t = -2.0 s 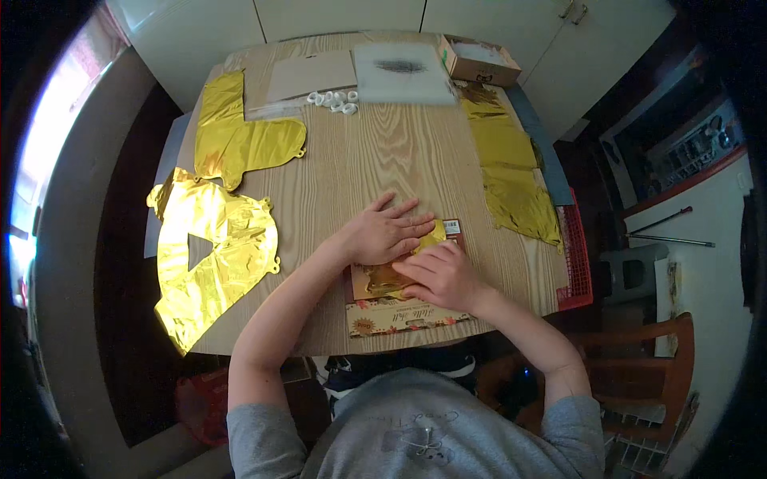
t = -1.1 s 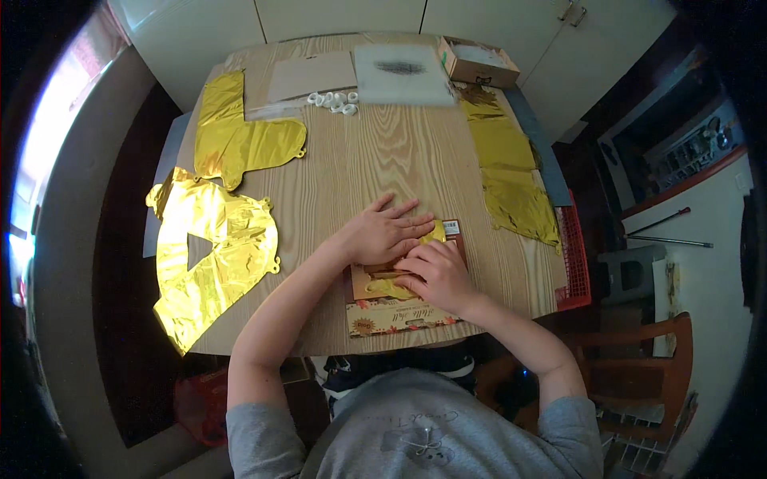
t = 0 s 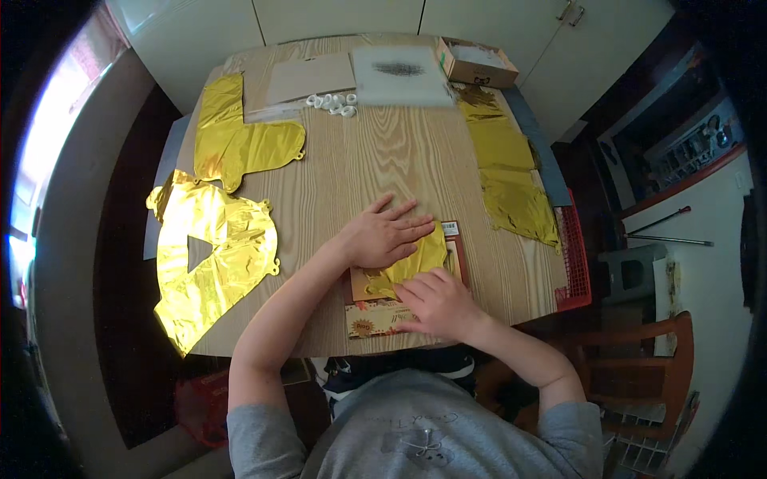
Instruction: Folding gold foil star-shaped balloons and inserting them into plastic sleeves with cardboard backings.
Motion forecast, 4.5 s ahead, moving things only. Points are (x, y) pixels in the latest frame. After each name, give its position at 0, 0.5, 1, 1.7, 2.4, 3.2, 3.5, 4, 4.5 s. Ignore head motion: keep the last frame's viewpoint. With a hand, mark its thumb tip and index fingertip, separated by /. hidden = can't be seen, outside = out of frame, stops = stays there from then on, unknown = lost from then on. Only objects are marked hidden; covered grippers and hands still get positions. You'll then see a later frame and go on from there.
left hand: (411, 248)/(430, 224) (413, 253)/(430, 222) (412, 255)/(426, 219) (410, 261)/(424, 222) (397, 278)/(419, 256) (394, 296)/(415, 280) (396, 307)/(414, 283) (382, 326)/(396, 281) (367, 281)/(376, 244)
right hand: (402, 319)/(401, 290) (406, 334)/(404, 296) (438, 233)/(435, 223) (434, 247)/(431, 227) (427, 262)/(431, 227) (425, 282)/(431, 226) (427, 285)/(431, 225) unknown

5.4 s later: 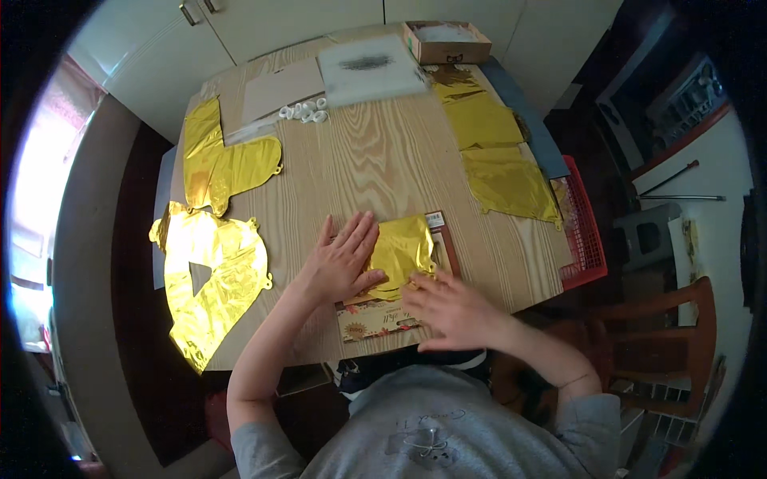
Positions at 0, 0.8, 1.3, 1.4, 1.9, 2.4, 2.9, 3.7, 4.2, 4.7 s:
folded gold foil balloon: (389, 256) (392, 265) (390, 258) (394, 269) (385, 325) (350, 310) (393, 311) (394, 298) stops
printed cardboard backing card: (397, 286) (438, 336) (524, 274) (522, 270) (500, 226) (407, 280) (399, 300) stops
left hand: (381, 272)/(372, 222) (403, 261)/(418, 227) (414, 319)/(413, 262) (419, 333)/(416, 273) (385, 362)/(401, 339) (322, 322)/(330, 304) (366, 314)/(376, 304) (391, 341)/(376, 293) (395, 350)/(378, 283) (391, 359)/(381, 286)
right hand: (421, 345)/(405, 299) (471, 376)/(463, 366) (577, 318)/(573, 303) (573, 314)/(570, 297) (546, 241)/(541, 231) (452, 278)/(461, 234) (424, 307)/(415, 266) (414, 309)/(410, 264) (418, 317)/(411, 263) (433, 332)/(412, 254)

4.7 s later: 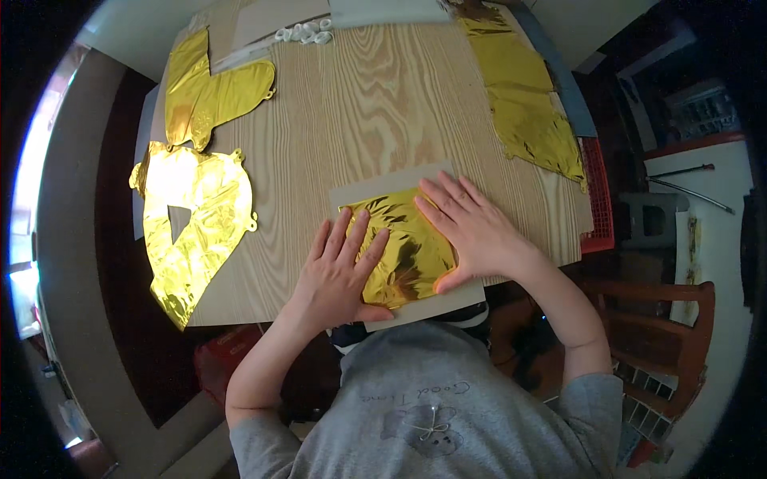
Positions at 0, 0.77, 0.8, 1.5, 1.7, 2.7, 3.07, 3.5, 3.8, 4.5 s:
folded gold foil balloon: (399, 249) (403, 247) (403, 247) (402, 245) (397, 251) (386, 257) stops
printed cardboard backing card: (405, 245) (405, 246) (405, 246) (404, 240) (399, 243) (393, 249) stops
left hand: (390, 314)/(383, 229) (385, 293)/(380, 208) (385, 293)/(380, 208) (380, 261)/(387, 208) (373, 276)/(369, 223) (395, 299)/(412, 237) unknown
right hand: (439, 286)/(422, 195) (442, 285)/(434, 193) (443, 285)/(437, 194) (463, 294)/(448, 281) (469, 264)/(457, 250) (443, 322)/(429, 307) (437, 324)/(422, 308) (433, 326)/(418, 311) (431, 327)/(415, 313) (428, 321)/(412, 312)

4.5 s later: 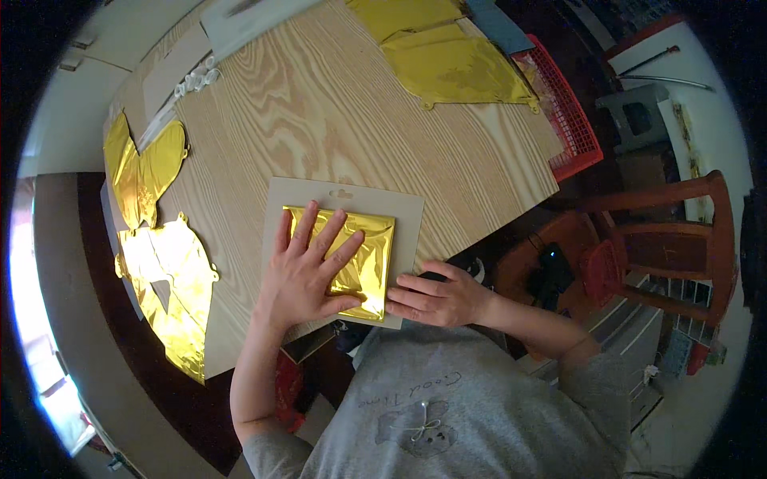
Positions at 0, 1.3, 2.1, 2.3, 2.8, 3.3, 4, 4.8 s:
left hand: (363, 302)/(359, 232) (363, 308)/(360, 232) (365, 308)/(366, 238) (365, 308)/(366, 238) (365, 308)/(369, 239) (364, 307)/(378, 249) stops

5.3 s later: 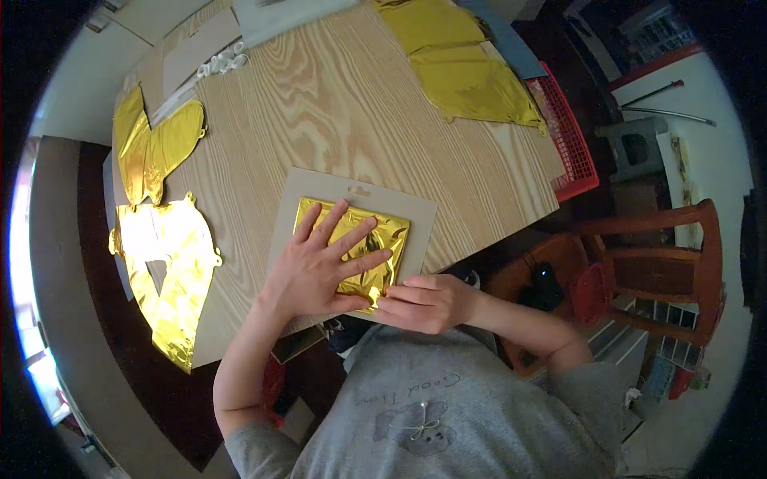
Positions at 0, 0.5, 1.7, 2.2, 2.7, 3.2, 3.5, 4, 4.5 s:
folded gold foil balloon: (350, 255) (350, 254) (353, 255) (349, 293) (341, 292) (340, 301) (343, 300) (342, 303) (299, 297)
printed cardboard backing card: (354, 245) (353, 246) (355, 246) (353, 283) (344, 280) (339, 288) (342, 287) (343, 290) (300, 286)
clear plastic sleeve with warning text: hidden hidden hidden hidden hidden (289, 3) (291, 4) (296, 33) (326, 123)
right hand: (395, 314)/(386, 311) (395, 313)/(387, 311) (399, 303)/(389, 301) (403, 339)/(390, 344) (323, 123)/(305, 108) (320, 29)/(316, 27) (316, 25)/(319, 22) (297, 66)/(305, 65) (340, 170)/(336, 137)

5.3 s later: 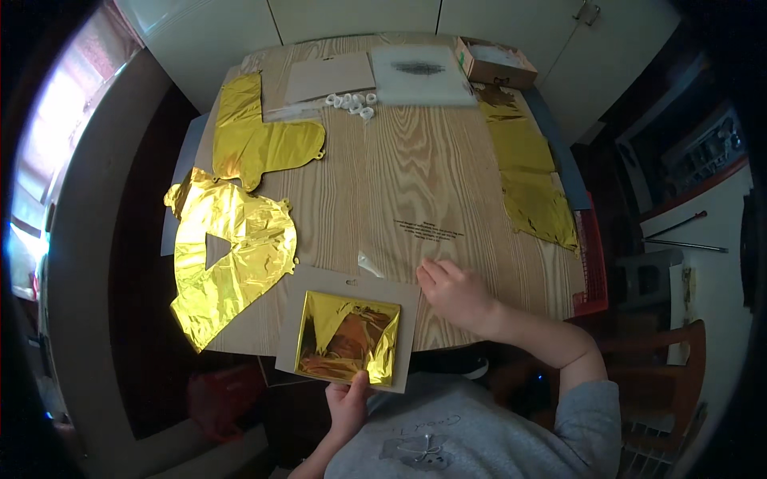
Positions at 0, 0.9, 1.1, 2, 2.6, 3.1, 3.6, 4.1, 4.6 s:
folded gold foil balloon: (349, 338) (376, 342) (375, 342) (369, 340) (366, 336) (370, 343) (369, 336) (372, 324) (376, 323)
printed cardboard backing card: (349, 329) (376, 333) (375, 333) (370, 332) (371, 328) (371, 336) (369, 329) (372, 317) (377, 315)
clear plastic sleeve with warning text: (425, 234) (417, 240) (414, 239) (391, 248) (379, 272) (376, 303) (371, 313) (375, 307) (377, 306)
left hand: (359, 371)/(368, 368) (381, 378)/(388, 380) (382, 379)/(390, 380) (380, 376)/(386, 371) (379, 372)/(387, 368) (378, 384)/(387, 383) (372, 382)/(382, 383) (384, 377)/(387, 378) (367, 375)/(374, 368)
right hand: (428, 287)/(425, 270) (400, 286)/(402, 281) (398, 288)/(402, 284) (382, 299)/(383, 298) (372, 329)/(370, 324) (367, 362)/(365, 353) (368, 374)/(363, 365) (370, 372)/(372, 367) (373, 369)/(361, 352)

